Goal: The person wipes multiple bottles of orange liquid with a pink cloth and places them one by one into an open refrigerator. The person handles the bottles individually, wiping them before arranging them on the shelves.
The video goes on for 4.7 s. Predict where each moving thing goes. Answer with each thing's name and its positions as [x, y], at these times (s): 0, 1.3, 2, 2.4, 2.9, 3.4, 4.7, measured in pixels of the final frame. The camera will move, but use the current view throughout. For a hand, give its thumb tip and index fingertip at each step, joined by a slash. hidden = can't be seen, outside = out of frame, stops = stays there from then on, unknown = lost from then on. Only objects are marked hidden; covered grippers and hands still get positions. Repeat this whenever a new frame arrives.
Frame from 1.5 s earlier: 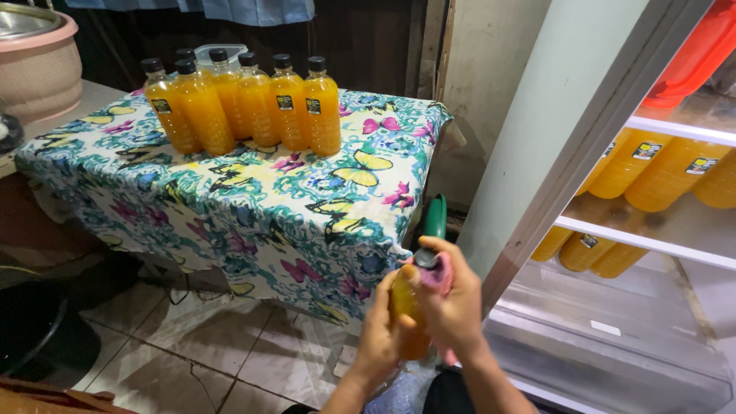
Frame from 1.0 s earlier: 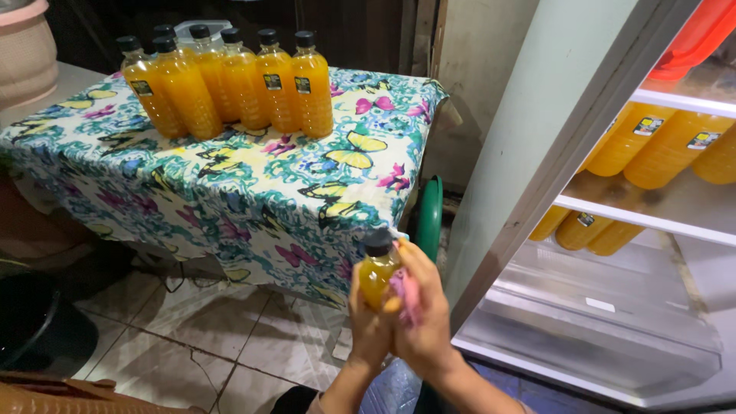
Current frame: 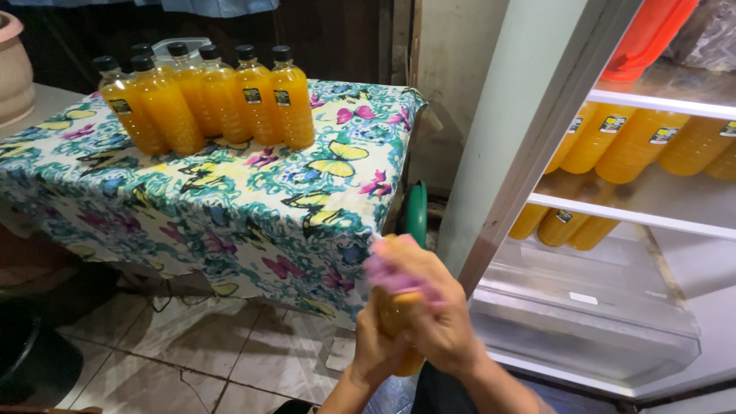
bottle of orange liquid with black cap: [398, 320] [580, 326] [664, 272] [644, 236] [630, 234] [587, 228] hidden
pink cloth: [398, 274] [631, 331] [687, 281] [658, 241] [610, 269] [624, 273] [496, 300]
left hand: [419, 329]/[403, 285] [590, 330]/[575, 283] [529, 323]/[521, 275] [531, 321]/[524, 274] [531, 321]/[523, 274] [524, 323]/[515, 275] [463, 325]/[472, 322]
right hand: [403, 305]/[387, 268] [596, 305]/[613, 285] [688, 255]/[716, 256] [654, 214]/[668, 215] [625, 244]/[640, 243] [609, 242]/[618, 241] [512, 271]/[498, 261]

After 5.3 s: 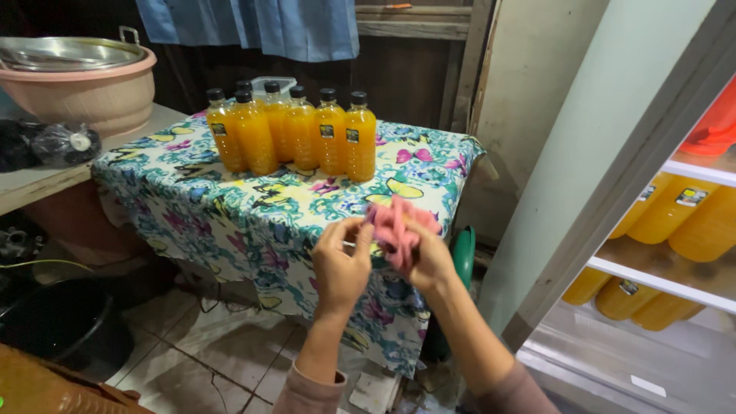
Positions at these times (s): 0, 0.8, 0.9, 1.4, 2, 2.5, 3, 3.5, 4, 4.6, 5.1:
bottle of orange liquid with black cap: [360, 141] [361, 139] [362, 138] [364, 139] [362, 181] [348, 288] [405, 338] [405, 357] [410, 331] [418, 345] [414, 343]
pink cloth: [399, 230] [410, 199] [409, 198] [410, 198] [412, 199] [435, 234] [403, 268] [411, 294] [433, 324] [445, 312] [438, 321]
left hand: [370, 228]/[364, 226] [376, 163]/[341, 151] [379, 160]/[343, 151] [379, 160]/[350, 155] [379, 199]/[359, 181] [353, 298]/[338, 265] [388, 337]/[392, 300] [383, 345]/[405, 314] [391, 335]/[400, 306] [405, 335]/[409, 310] [429, 347]/[405, 314]
right hand: [408, 217]/[393, 210] [420, 190]/[408, 180] [419, 190]/[407, 181] [421, 189]/[409, 183] [422, 189]/[413, 185] [440, 228]/[428, 219] [404, 289]/[403, 230] [404, 306]/[401, 285] [413, 329]/[442, 271] [434, 302]/[432, 281] [432, 316]/[425, 283]

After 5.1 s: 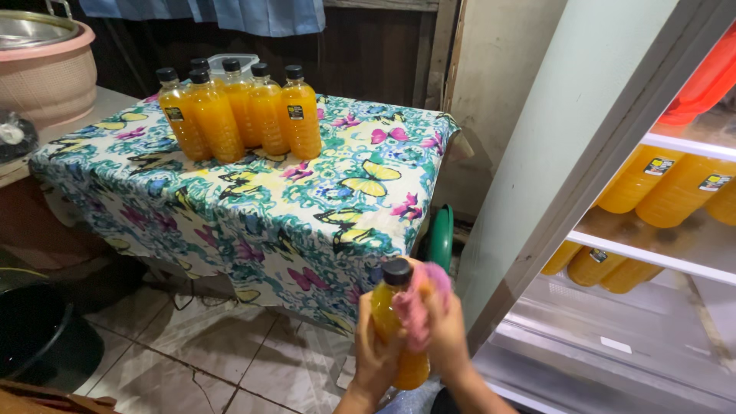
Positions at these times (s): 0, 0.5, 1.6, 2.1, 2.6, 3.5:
bottle of orange liquid with black cap: [399, 325] [373, 308] [523, 348] [657, 378] [697, 339] [679, 282]
pink cloth: [422, 301] [418, 331] [547, 380] [681, 403] [701, 351] [670, 301]
left hand: [414, 326]/[388, 295] [370, 329]/[348, 281] [519, 358]/[513, 300] [627, 352]/[617, 321] [538, 358]/[550, 318] [531, 362]/[544, 320]
right hand: [416, 297]/[406, 264] [410, 299]/[380, 294] [517, 403]/[535, 315] [636, 377]/[689, 359] [679, 330]/[731, 335] [661, 290]/[686, 290]

